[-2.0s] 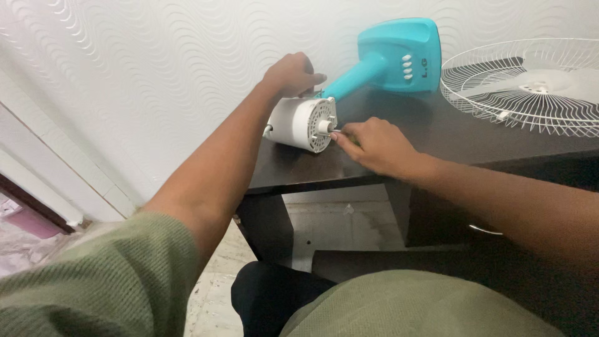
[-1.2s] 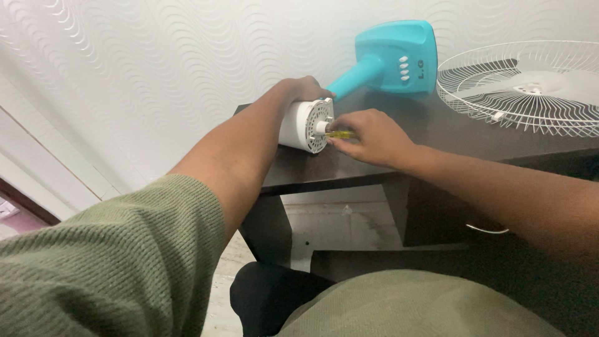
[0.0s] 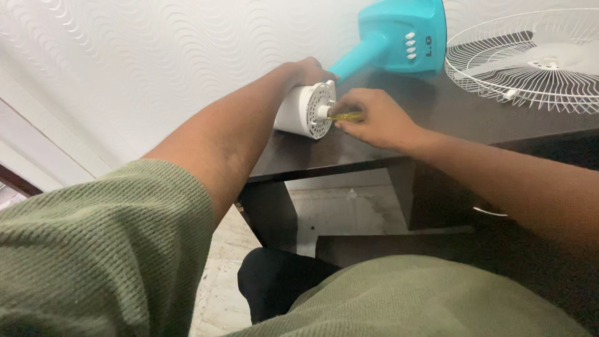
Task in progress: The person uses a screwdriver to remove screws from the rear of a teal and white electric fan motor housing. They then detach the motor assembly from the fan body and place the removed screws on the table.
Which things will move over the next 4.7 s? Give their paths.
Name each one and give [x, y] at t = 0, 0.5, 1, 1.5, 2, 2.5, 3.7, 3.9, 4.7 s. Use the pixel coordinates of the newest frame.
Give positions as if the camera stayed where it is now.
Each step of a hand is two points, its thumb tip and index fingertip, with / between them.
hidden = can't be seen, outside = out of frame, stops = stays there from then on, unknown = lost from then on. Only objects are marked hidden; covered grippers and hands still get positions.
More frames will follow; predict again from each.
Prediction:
yellow-handled screwdriver: [346, 117] [345, 117] [349, 119] [333, 122] [354, 129] hidden hidden [344, 124] [354, 126]
left hand: [335, 81]/[319, 81] [335, 80]/[318, 76] [335, 81]/[319, 79] [336, 81]/[319, 80] [337, 76]/[319, 73] [524, 113]/[502, 120] [346, 76]/[400, 85] [345, 126]/[351, 134] [340, 126]/[343, 135]
right hand: [336, 125]/[334, 114] [336, 125]/[334, 113] [333, 124]/[346, 126] [337, 119]/[349, 132] [337, 131]/[343, 130] [340, 134]/[348, 98] [361, 133]/[341, 126] [351, 123]/[343, 121] [349, 128]/[341, 123]

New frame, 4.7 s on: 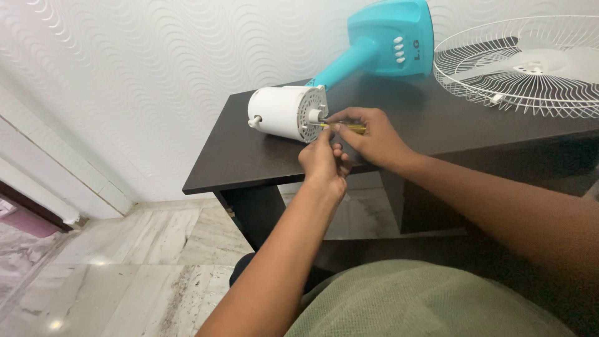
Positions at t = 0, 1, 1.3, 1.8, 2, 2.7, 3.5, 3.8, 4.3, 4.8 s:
left hand: [331, 127]/[334, 135] [333, 116]/[344, 126] [333, 115]/[338, 128] [335, 115]/[342, 127] [336, 116]/[342, 125] [335, 117]/[344, 125] [334, 116]/[339, 123] stops
right hand: [339, 128]/[332, 123] [346, 132]/[341, 118] [351, 123]/[351, 117] [352, 124]/[353, 118] [353, 118]/[355, 117] [354, 124]/[354, 122] [357, 120]/[361, 124] [356, 122]/[357, 112] [355, 128]/[354, 115] [357, 125]/[356, 110]

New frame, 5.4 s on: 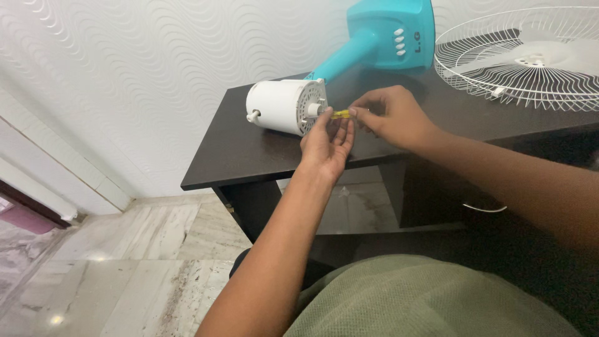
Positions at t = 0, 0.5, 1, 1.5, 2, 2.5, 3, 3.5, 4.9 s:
yellow-handled screwdriver: [342, 114] [343, 113] [349, 98] [330, 91] [318, 93] [314, 96] [332, 96] [327, 126] [332, 118]
teal and white fan body: [339, 61] [339, 61] [339, 61] [339, 61] [326, 61] [324, 60] [331, 56] [328, 59] [333, 57]
left hand: [330, 110]/[332, 115] [331, 111]/[335, 115] [333, 104]/[338, 109] [303, 55]/[293, 67] [309, 76]/[295, 86] [308, 78]/[293, 82] [309, 81]/[293, 84] [313, 85]/[298, 91] [312, 86]/[298, 89]
right hand: [354, 115]/[353, 113] [356, 117]/[350, 104] [359, 92]/[356, 86] [335, 79]/[332, 72] [323, 81]/[322, 76] [317, 85]/[318, 79] [322, 78]/[317, 74] [336, 120]/[338, 119] [341, 116]/[349, 116]

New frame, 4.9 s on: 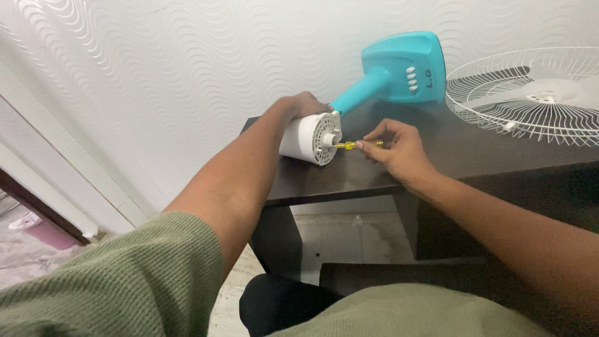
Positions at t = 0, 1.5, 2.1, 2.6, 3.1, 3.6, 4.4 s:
yellow-handled screwdriver: [350, 145] [352, 152] [353, 151] [350, 147] [350, 143] [349, 145] [350, 122]
right hand: [360, 144]/[368, 144] [342, 152]/[345, 151] [341, 155]/[340, 147] [341, 153]/[342, 145] [342, 151]/[340, 140] [340, 152]/[341, 142] [345, 129]/[346, 124]

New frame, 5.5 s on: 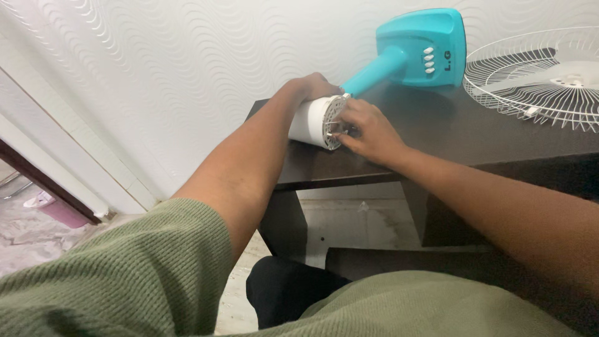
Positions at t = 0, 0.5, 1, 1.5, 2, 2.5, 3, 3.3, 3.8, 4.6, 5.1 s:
yellow-handled screwdriver: [348, 128] [359, 107] [366, 130] [362, 133] [359, 137] [361, 136] [362, 135] [363, 141] [364, 137] [370, 132] [369, 133]
left hand: [341, 94]/[327, 95] [343, 94]/[327, 95] [342, 94]/[325, 95] [342, 94]/[326, 94] [343, 95]/[327, 95] [342, 94]/[328, 94] [342, 90]/[328, 93] [338, 85]/[324, 86] [327, 69]/[323, 74] [340, 138]/[327, 92] [339, 136]/[327, 91]
right hand: [336, 138]/[339, 124] [357, 111]/[361, 97] [358, 136]/[353, 126] [356, 142]/[352, 129] [352, 144]/[352, 127] [349, 141]/[353, 133] [357, 137]/[359, 133] [357, 146]/[355, 138] [356, 144]/[355, 133] [356, 135]/[358, 129] [355, 137]/[360, 131]

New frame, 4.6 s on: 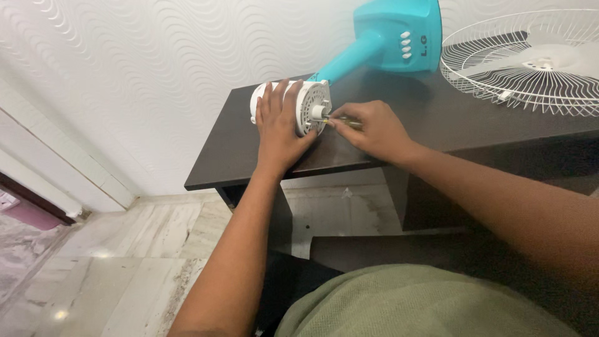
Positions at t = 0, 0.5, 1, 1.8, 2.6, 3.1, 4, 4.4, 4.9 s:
yellow-handled screwdriver: [344, 122] [343, 122] [347, 122] [336, 123] [339, 119] [334, 120] [313, 113] [310, 114] [328, 114]
left hand: [316, 129]/[299, 83] [314, 128]/[299, 82] [308, 104]/[297, 85] [322, 72]/[304, 83] stops
right hand: [332, 125]/[333, 120] [330, 128]/[335, 121] [333, 121]/[337, 119] [333, 133]/[327, 120] [326, 125]/[326, 115] [326, 123]/[324, 117] [306, 130]/[307, 113] [304, 130]/[304, 113] [330, 121]/[332, 108]

